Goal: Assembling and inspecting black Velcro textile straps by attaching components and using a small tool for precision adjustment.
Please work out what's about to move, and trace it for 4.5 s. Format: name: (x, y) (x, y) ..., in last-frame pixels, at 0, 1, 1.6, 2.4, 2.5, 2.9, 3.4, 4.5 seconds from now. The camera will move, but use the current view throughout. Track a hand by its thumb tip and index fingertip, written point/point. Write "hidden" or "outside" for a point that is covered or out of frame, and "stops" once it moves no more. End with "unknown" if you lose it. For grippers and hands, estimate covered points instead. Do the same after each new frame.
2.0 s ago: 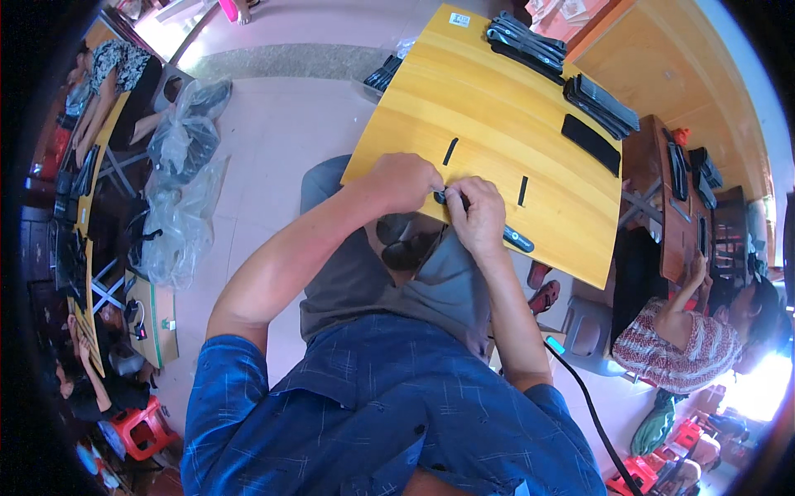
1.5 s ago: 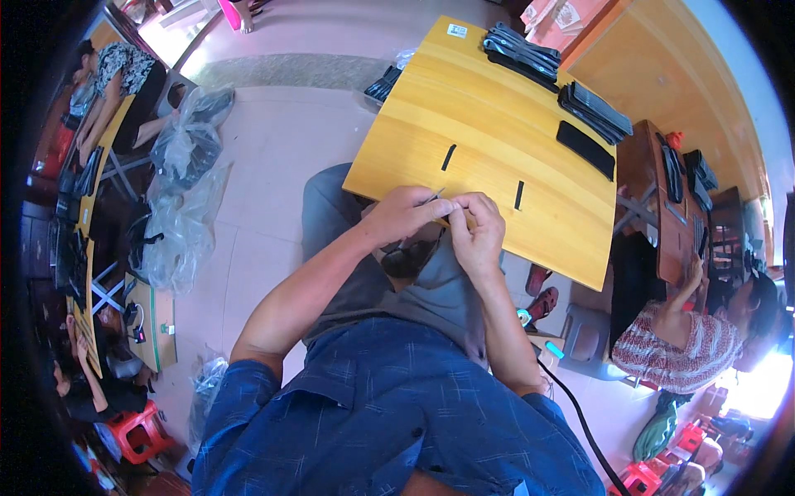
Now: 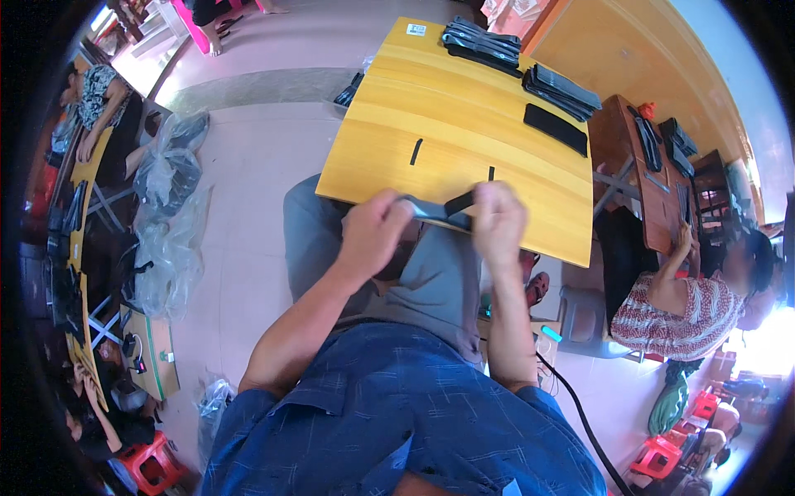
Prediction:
stack of black Velcro straps with logo: (435, 213) (384, 206) (406, 219) (440, 204) (437, 205) stops
small yellow-handled tool: hidden (314, 233) (339, 246) (378, 209) (373, 210) (398, 206) (407, 207) hidden
black Velcro strap: (463, 201) (547, 183) (555, 159) stops
left hand: (408, 204)/(400, 219) (322, 201)/(325, 211) (351, 207)/(355, 215) (394, 200)/(391, 211) (383, 208)/(384, 207) (395, 218)/(400, 203) (401, 217)/(408, 206) (401, 213)/(395, 195)
right hand: (479, 188)/(477, 197) (549, 196)/(563, 187) (552, 171)/(565, 160) (430, 209)/(429, 193) (429, 208)/(428, 193) (425, 209)/(426, 198) stops

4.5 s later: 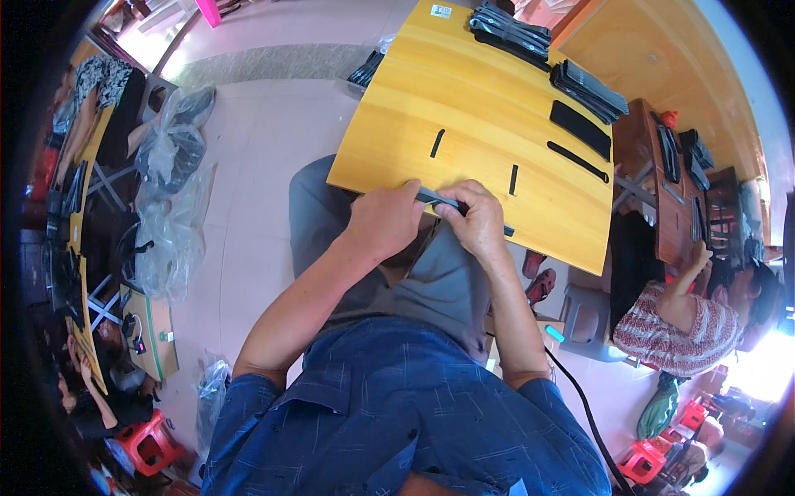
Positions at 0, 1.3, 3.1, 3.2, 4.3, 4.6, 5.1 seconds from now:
stack of black Velcro straps with logo: (455, 205) (447, 204) (455, 208) (456, 207) (448, 269) (448, 275) (449, 277)
small yellow-handled tool: hidden hidden (384, 192) (384, 191) (404, 210) (410, 219) (413, 209)
left hand: (418, 207)/(412, 187) (394, 201)/(403, 183) (389, 197)/(384, 196) (391, 195)/(384, 196) (419, 222)/(410, 233) (419, 224)/(406, 230) (435, 215)/(426, 243)
right hand: (440, 208)/(443, 198) (440, 210)/(440, 200) (420, 188)/(423, 187) (420, 188)/(422, 187) (431, 219)/(430, 218) (433, 221)/(438, 226) (440, 215)/(443, 228)

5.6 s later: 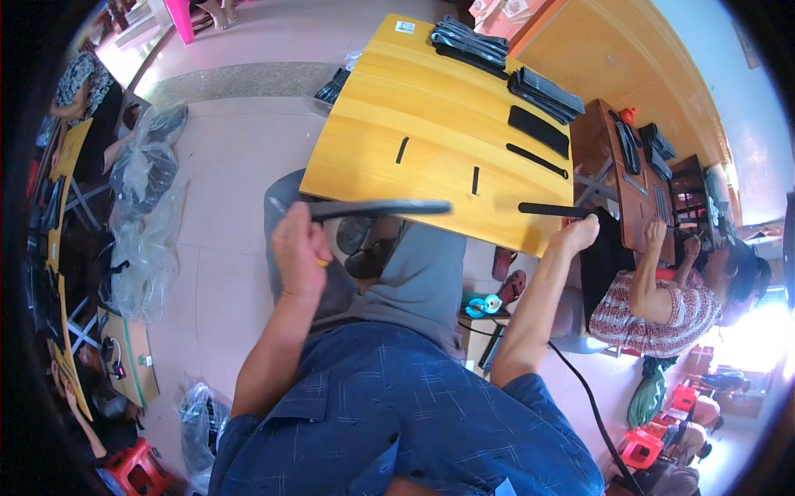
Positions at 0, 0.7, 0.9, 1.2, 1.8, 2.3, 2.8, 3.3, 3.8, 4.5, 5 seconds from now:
stack of black Velcro straps with logo: (375, 208) (375, 234) (378, 237) (375, 238) (405, 209) (406, 200) stops
small yellow-handled tool: (313, 252) (307, 242) (309, 237) (307, 238) (349, 204) (356, 206) hidden hidden hidden (369, 244) (367, 208)
black Velcro strap: (555, 210) (526, 203) (532, 187) (535, 175) stops
left hand: (299, 204)/(310, 232) (307, 209)/(316, 235) (310, 207)/(316, 239) (308, 209)/(316, 238) (360, 188)/(365, 213) (354, 204)/(351, 205) (321, 473)/(336, 474) outside outside (364, 248)/(371, 245) (364, 217)/(369, 203)
right hand: (591, 211)/(583, 213) (524, 201)/(546, 195) (525, 185)/(542, 184) (529, 171)/(546, 172) (419, 205)/(423, 184) (400, 205)/(398, 189) stops

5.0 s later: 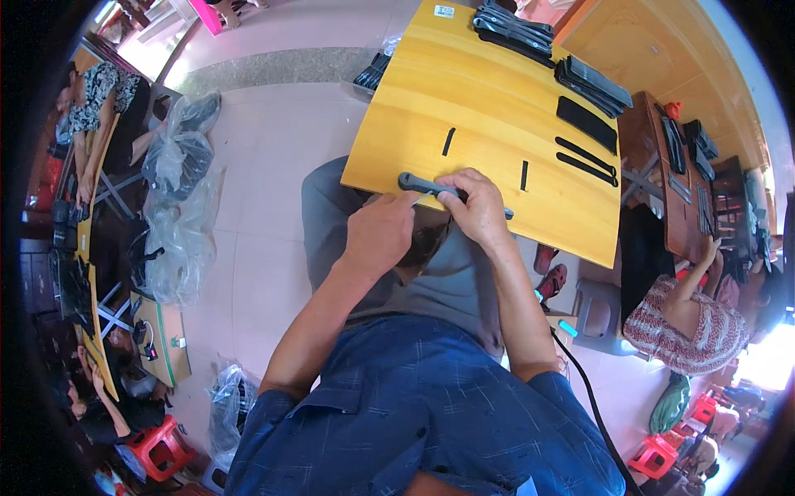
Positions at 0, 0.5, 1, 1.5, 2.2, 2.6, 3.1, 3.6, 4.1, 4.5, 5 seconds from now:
small yellow-handled tool: (412, 201) (417, 198) (419, 198) (425, 197) hidden hidden hidden hidden hidden hidden (397, 184)
left hand: (409, 210)/(415, 196) (412, 209)/(419, 195) (413, 208)/(421, 197) (421, 199)/(408, 180) (417, 195)/(409, 178) (415, 196)/(397, 181) (404, 191)/(396, 180) (394, 183)/(401, 173) (398, 184)/(399, 179) (395, 172)/(393, 179) (394, 185)/(400, 176)
right hand: (444, 195)/(443, 183) (444, 196)/(444, 183) (445, 195)/(444, 183) (441, 197)/(443, 188) (443, 199)/(442, 191) (443, 200)/(442, 190) (444, 200)/(443, 190) (445, 196)/(444, 187) (417, 185)/(420, 177) stops

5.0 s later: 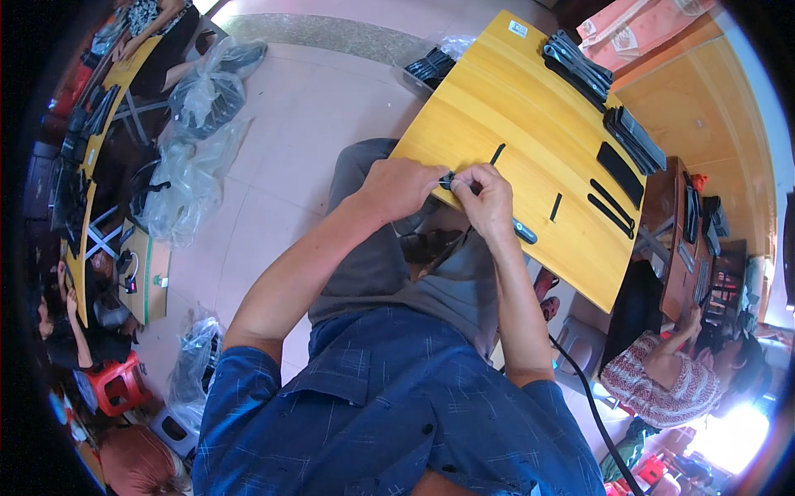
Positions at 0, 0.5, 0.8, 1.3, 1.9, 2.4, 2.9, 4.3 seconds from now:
stack of black Velcro straps with logo: (488, 208) (488, 208) (490, 209) (490, 207) (454, 206) (448, 252) (462, 330) (463, 306)
small yellow-handled tool: (437, 181) (437, 173) (445, 168) (431, 176) (447, 199) (443, 243) (448, 267) hidden
left hand: (435, 182)/(441, 174) (435, 169)/(441, 169) (438, 174)/(443, 172) (430, 180)/(417, 180) (457, 214)/(452, 221) (447, 257)/(436, 257) (447, 286)/(436, 286) (407, 300)/(403, 317)
right hand: (457, 184)/(461, 184) (458, 185)/(461, 184) (458, 184)/(462, 183) (458, 177)/(460, 178) (460, 210)/(462, 209) (458, 256)/(462, 252) (455, 285)/(464, 289) (573, 279)/(556, 282)

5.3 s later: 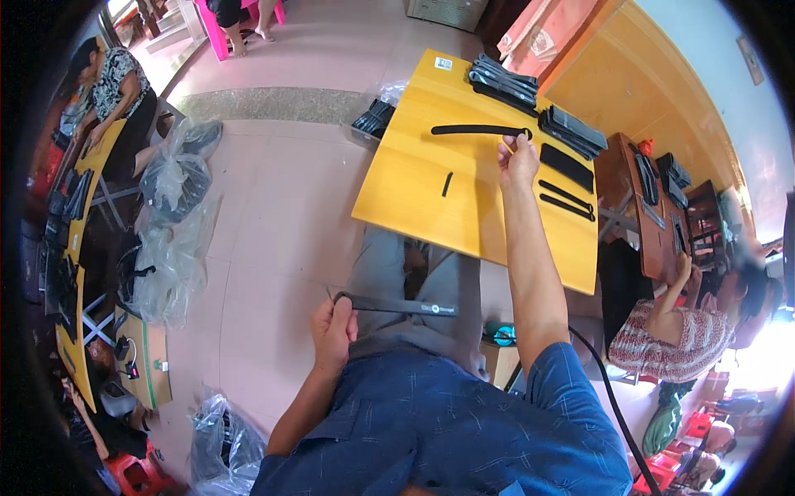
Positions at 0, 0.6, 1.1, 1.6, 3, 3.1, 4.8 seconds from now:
stack of black Velcro straps with logo: (395, 305) (402, 291) (436, 236) (439, 225) stops
small yellow-handled tool: (333, 306) (347, 286) (380, 227) (388, 233) (416, 232) (417, 231) hidden
black Velcro strap: (481, 129) (465, 126) stops
left hand: (344, 297)/(352, 313) (359, 279)/(366, 295) (395, 220)/(398, 240) (391, 233)/(390, 229) (410, 239)/(406, 228) (411, 237)/(407, 225) (389, 226)/(390, 211)
right hand: (521, 134)/(516, 139) (498, 142)/(496, 143) (436, 243)/(433, 222) (435, 231)/(434, 221) (436, 231)/(434, 225) (436, 231)/(434, 225) (414, 221)/(412, 215)

